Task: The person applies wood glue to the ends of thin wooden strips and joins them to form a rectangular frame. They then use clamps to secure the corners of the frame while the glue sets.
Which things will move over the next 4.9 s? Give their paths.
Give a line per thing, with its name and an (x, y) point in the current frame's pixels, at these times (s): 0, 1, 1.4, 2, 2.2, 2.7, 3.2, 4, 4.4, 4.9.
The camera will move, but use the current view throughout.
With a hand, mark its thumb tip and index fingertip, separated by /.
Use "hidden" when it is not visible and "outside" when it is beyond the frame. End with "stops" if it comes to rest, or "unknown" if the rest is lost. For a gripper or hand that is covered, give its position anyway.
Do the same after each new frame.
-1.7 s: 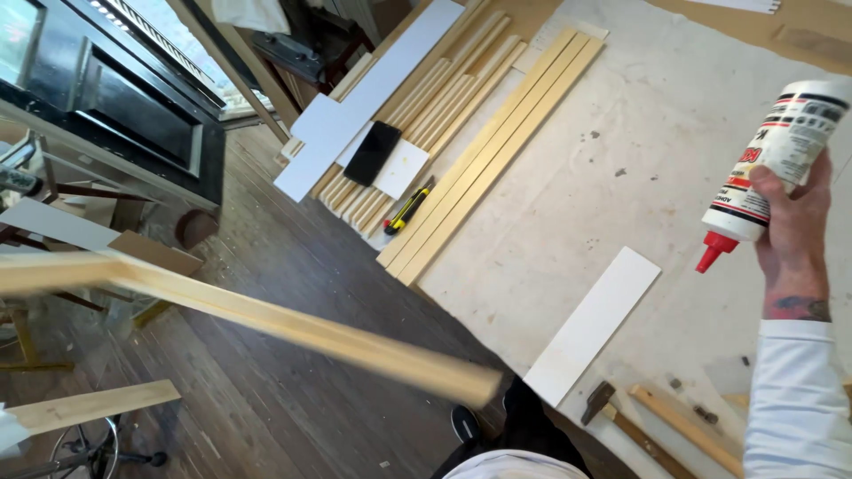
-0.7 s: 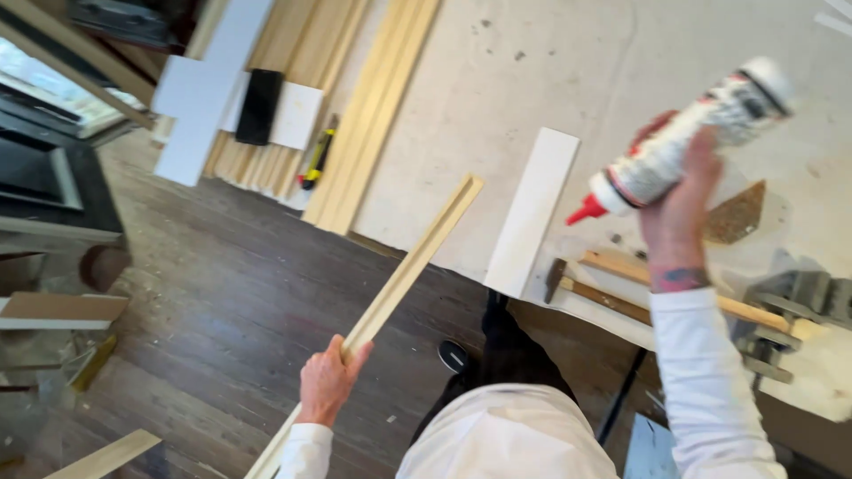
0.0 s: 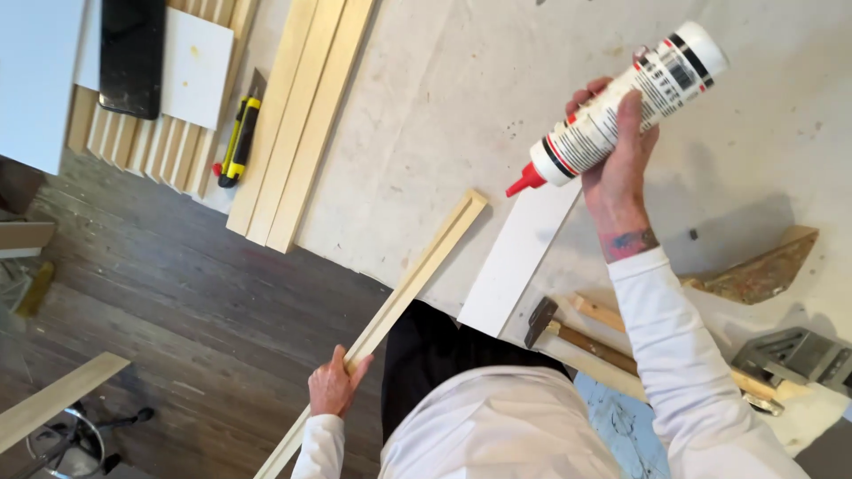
white glue bottle with red nozzle: (623, 106) (536, 92) (532, 89) (525, 84) (519, 82) (535, 41) (545, 21) stops
right hand: (630, 93)/(630, 59) (539, 83)/(527, 84) (535, 81)/(524, 81) (522, 76)/(517, 73) (517, 74)/(515, 63) (506, 75)/outside (518, 140)/(512, 103) (506, 216)/(476, 196) (510, 221)/(482, 199) (512, 224)/(487, 199)

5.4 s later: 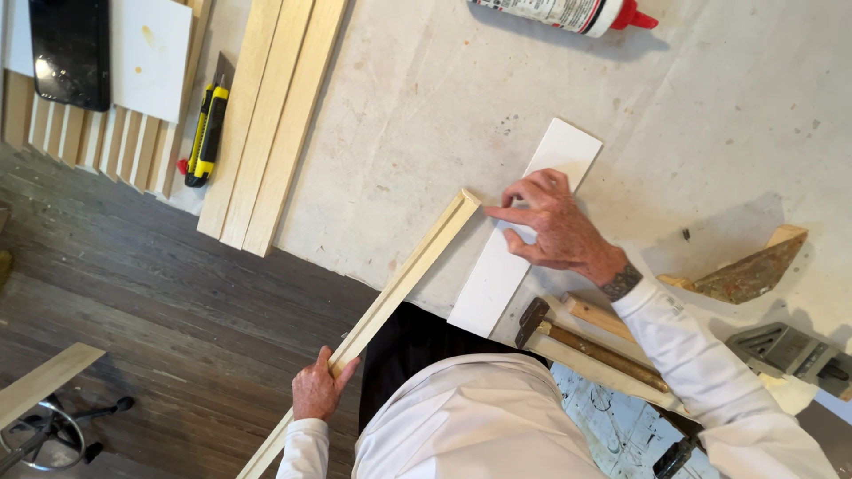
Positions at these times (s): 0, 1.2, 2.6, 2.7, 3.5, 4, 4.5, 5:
right hand: (509, 228)/(482, 205) (490, 222)/(466, 189) (496, 226)/(467, 195) (494, 228)/(466, 198) (481, 228)/(461, 190) (480, 233)/(459, 192) (483, 234)/(461, 193) (493, 229)/(465, 191)

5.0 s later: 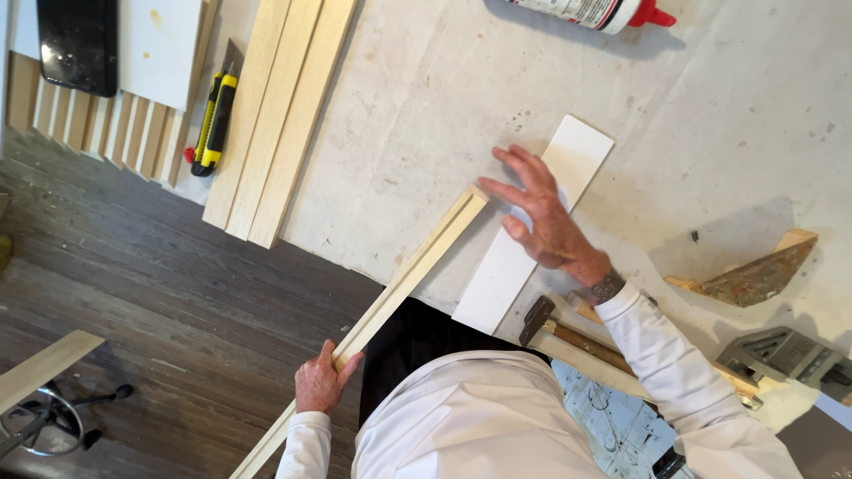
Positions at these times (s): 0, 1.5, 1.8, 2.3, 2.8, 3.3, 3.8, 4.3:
L-shaped wooden frame piece: (363, 329) (196, 358) outside outside outside (690, 410) (746, 386) (718, 375)
left hand: (360, 358)/(331, 355) (209, 433)/(195, 442) outside outside outside/(633, 448) (699, 394)/(630, 373) (656, 343)/(609, 336) (630, 337)/(593, 320)
right hand: (502, 226)/(473, 187) (546, 269)/(570, 188) (417, 463)/(407, 445) outside outside (735, 402)/(769, 392) (761, 389)/(772, 370) (723, 376)/(748, 356)

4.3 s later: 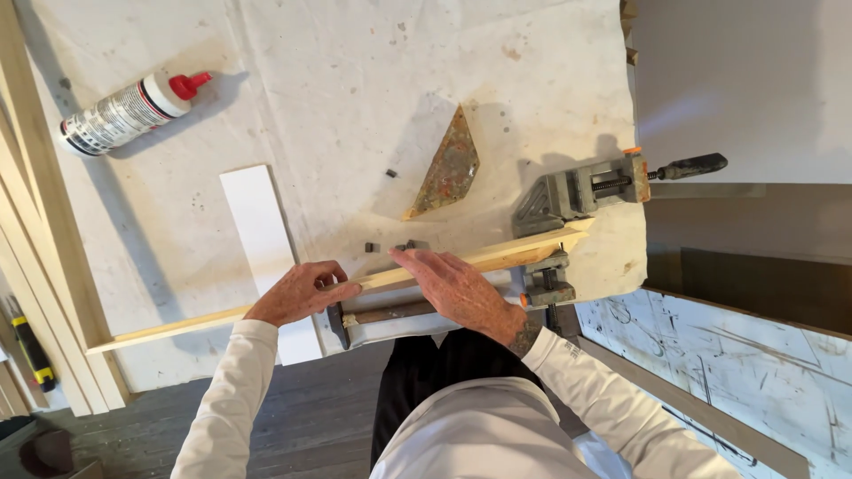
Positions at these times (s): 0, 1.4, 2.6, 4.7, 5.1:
white glue bottle with red nozzle: (128, 114) (128, 114) (128, 114) (124, 81) (157, 132)
L-shaped wooden frame piece: (349, 289) (352, 284) (326, 292) stops
straight thin wooden strip: (43, 253) (43, 253) (8, 206) hidden (180, 455)
left hand: (360, 289)/(346, 292) (362, 287)/(345, 278) (123, 357)/(95, 353) unknown
right hand: (416, 274)/(385, 252) (405, 287)/(378, 252) (189, 352)/(163, 290) (91, 144)/(85, 92) (105, 171)/(128, 129)

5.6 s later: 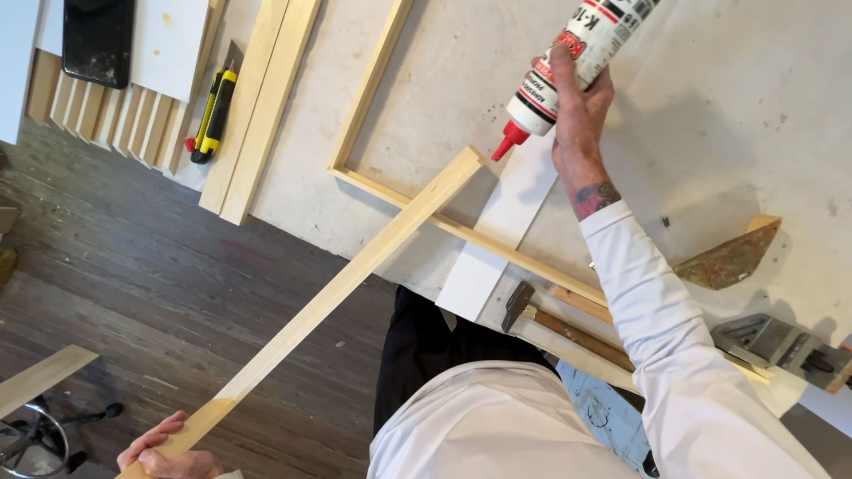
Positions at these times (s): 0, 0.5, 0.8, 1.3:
white glue bottle with red nozzle: (580, 51) (557, 52) stops
right hand: (558, 49)/(561, 43) (532, 51)/(549, 43) (531, 53)/(547, 43) (526, 53)/(542, 43)

